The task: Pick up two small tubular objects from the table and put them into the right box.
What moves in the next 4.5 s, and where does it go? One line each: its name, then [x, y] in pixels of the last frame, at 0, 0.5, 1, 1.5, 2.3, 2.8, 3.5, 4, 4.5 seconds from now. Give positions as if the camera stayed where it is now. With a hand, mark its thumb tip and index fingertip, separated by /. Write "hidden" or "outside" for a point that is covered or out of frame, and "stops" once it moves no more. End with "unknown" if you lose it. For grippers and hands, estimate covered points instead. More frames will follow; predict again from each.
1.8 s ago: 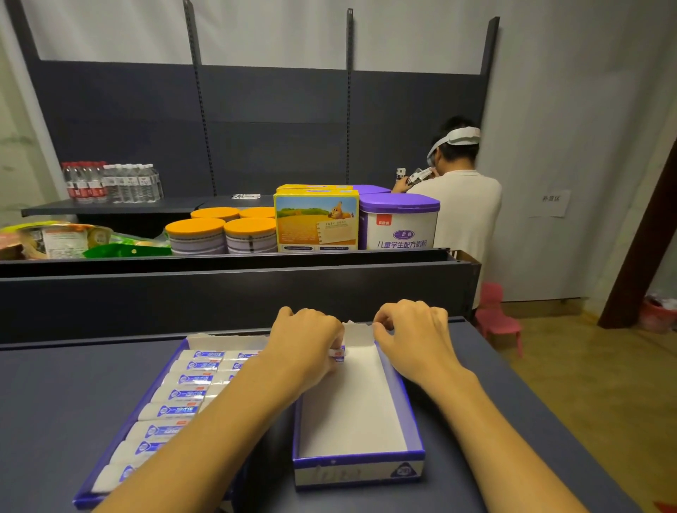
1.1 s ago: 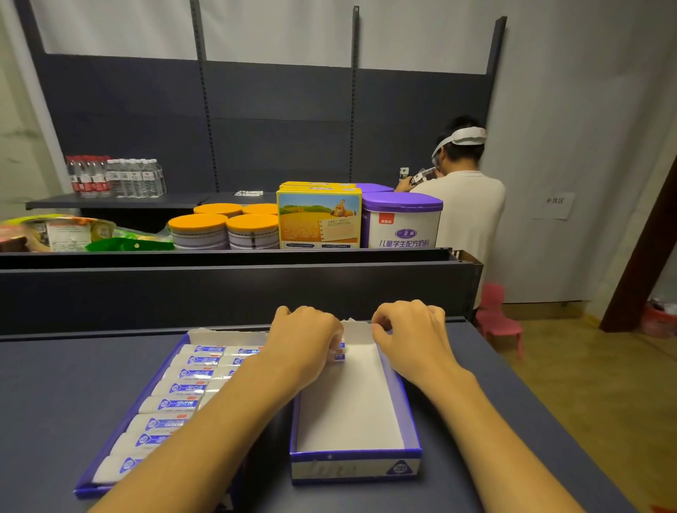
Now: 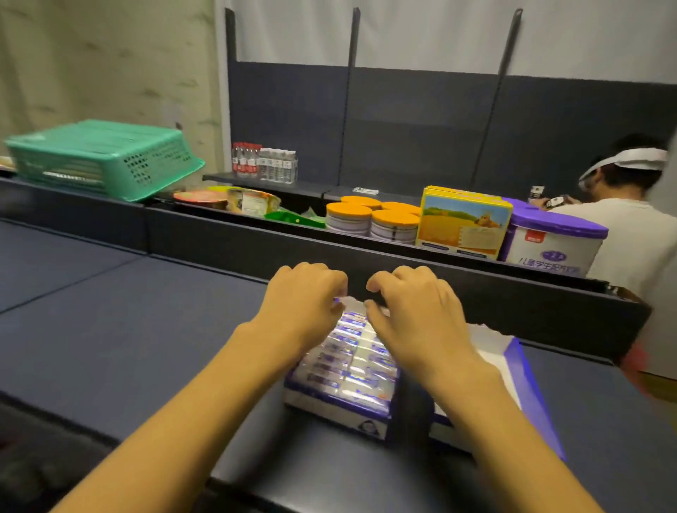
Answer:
small white tube with blue label: hidden hidden hidden hidden outside outside outside outside [118, 285]
small white tube with blue label: hidden hidden hidden hidden outside outside outside outside [138, 320]
left hand: [349, 292]/[348, 283] outside outside outside outside outside outside outside [118, 327]/[156, 289]
right hand: [364, 289]/[363, 271] outside outside outside outside outside outside outside [131, 322]/[146, 299]

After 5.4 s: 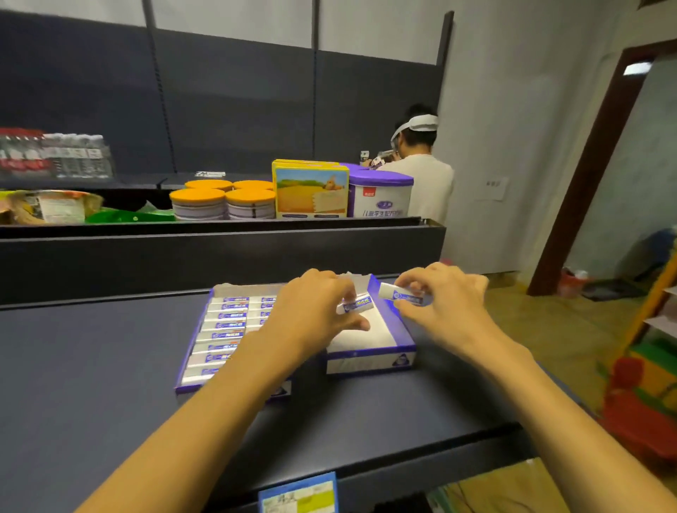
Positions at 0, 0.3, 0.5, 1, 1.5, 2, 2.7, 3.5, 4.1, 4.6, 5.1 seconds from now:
small white tube with blue label: [355, 305] [361, 297] [360, 297] [360, 293] [356, 294] [357, 297] [360, 290] [360, 290] [360, 290] [360, 290] hidden
small white tube with blue label: [401, 295] [395, 285] [377, 282] [361, 275] [358, 283] [358, 285] [358, 290] [337, 317] [336, 319] [343, 319] hidden
left hand: [371, 320]/[354, 299] [361, 309]/[353, 292] [359, 309]/[353, 293] [349, 312]/[340, 297] [339, 306]/[331, 294] [337, 306]/[331, 291] [332, 283]/[330, 265] [317, 285]/[315, 275] [322, 289]/[315, 280] [324, 289]/[316, 277] [238, 285]/[243, 275]
right hand: [394, 295]/[392, 280] [390, 283]/[389, 273] [372, 281]/[371, 270] [358, 273]/[356, 264] [352, 280]/[350, 266] [354, 281]/[350, 267] [354, 286]/[349, 275] [332, 312]/[329, 299] [338, 306]/[336, 303] [361, 272]/[358, 266] [263, 282]/[261, 275]

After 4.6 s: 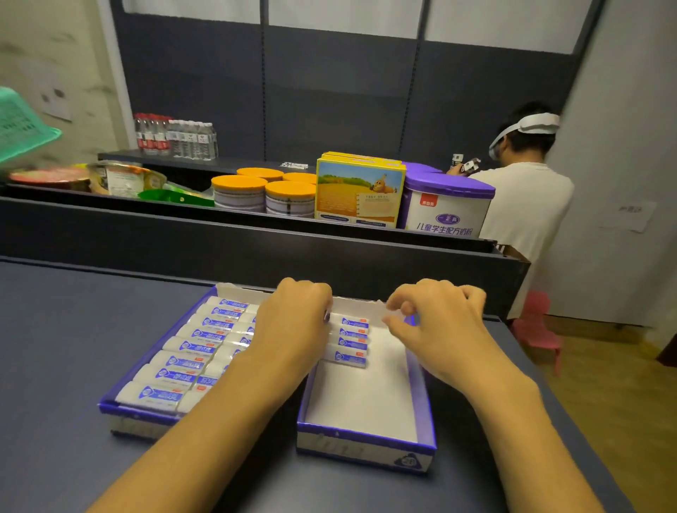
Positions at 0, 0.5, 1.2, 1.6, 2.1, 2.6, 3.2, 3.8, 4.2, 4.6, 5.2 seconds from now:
left hand: [330, 315]/[327, 298] [197, 297]/[216, 284] outside outside outside outside outside outside outside outside outside
right hand: [378, 305]/[379, 295] [206, 304]/[215, 292] outside outside outside outside outside outside outside outside outside

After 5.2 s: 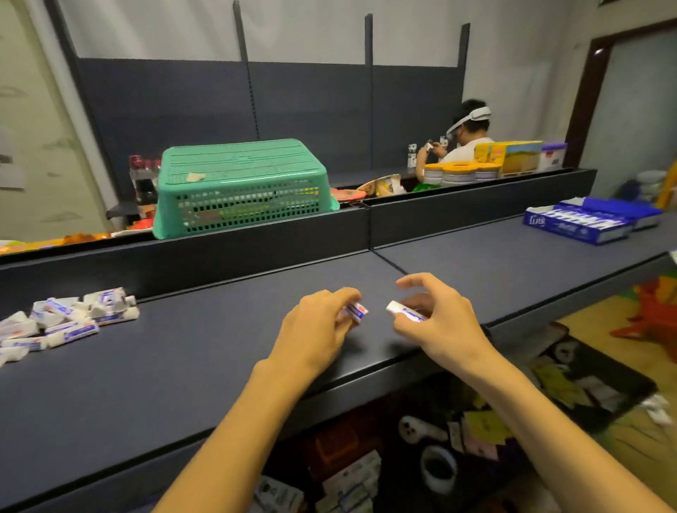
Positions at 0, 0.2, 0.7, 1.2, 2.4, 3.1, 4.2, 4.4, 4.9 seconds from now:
small white tube with blue label: [355, 311] [424, 291] [542, 237] [616, 216] [588, 198] [591, 199] [614, 198] [622, 203] [625, 216]
small white tube with blue label: [406, 312] [479, 291] [576, 251] [651, 220] [611, 209] [610, 213] stops
left hand: [359, 314]/[361, 295] [434, 294]/[421, 283] [555, 241]/[534, 235] [625, 218]/[599, 212] [589, 198]/[573, 201] [592, 196]/[573, 196] [617, 202]/[602, 197] [626, 208]/[611, 204] [625, 216]/[608, 212]
right hand: [390, 317]/[393, 285] [463, 299]/[460, 265] [570, 259]/[564, 247] [645, 222]/[635, 213] [604, 209]/[596, 209] [603, 212]/[593, 211] [603, 196]/[597, 198] stops

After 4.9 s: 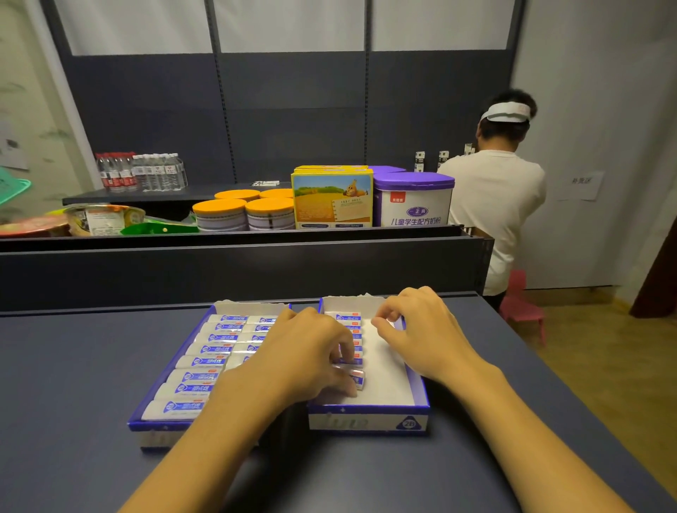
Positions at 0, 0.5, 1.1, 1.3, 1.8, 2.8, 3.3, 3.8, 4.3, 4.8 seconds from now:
left hand: [367, 376]/[360, 348] [362, 362]/[357, 348] [353, 341]/[355, 318] [308, 332]/[305, 322] outside outside outside outside outside outside
right hand: [370, 312]/[372, 309] [369, 312]/[373, 310] [371, 304]/[373, 298] [353, 298]/[354, 287] outside outside outside outside outside outside

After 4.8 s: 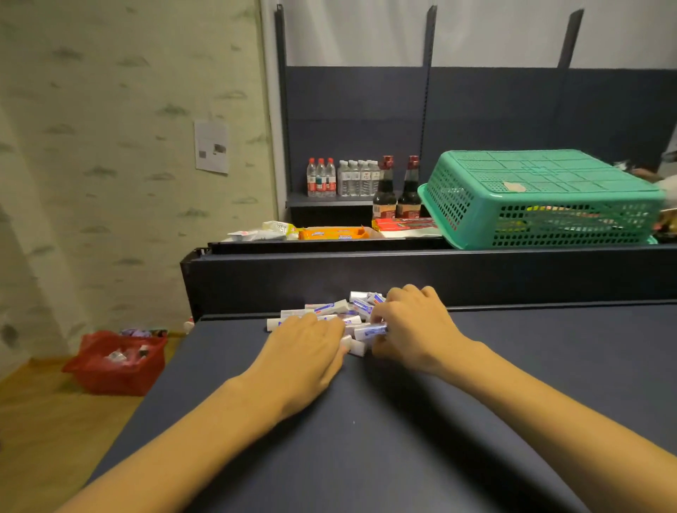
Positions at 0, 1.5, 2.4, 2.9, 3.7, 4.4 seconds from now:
small white tube with blue label: [350, 345] outside outside outside outside outside
small white tube with blue label: [370, 331] outside outside outside outside outside
left hand: [345, 340]/[333, 347] outside outside outside outside outside
right hand: [362, 333]/[367, 314] outside outside outside outside outside

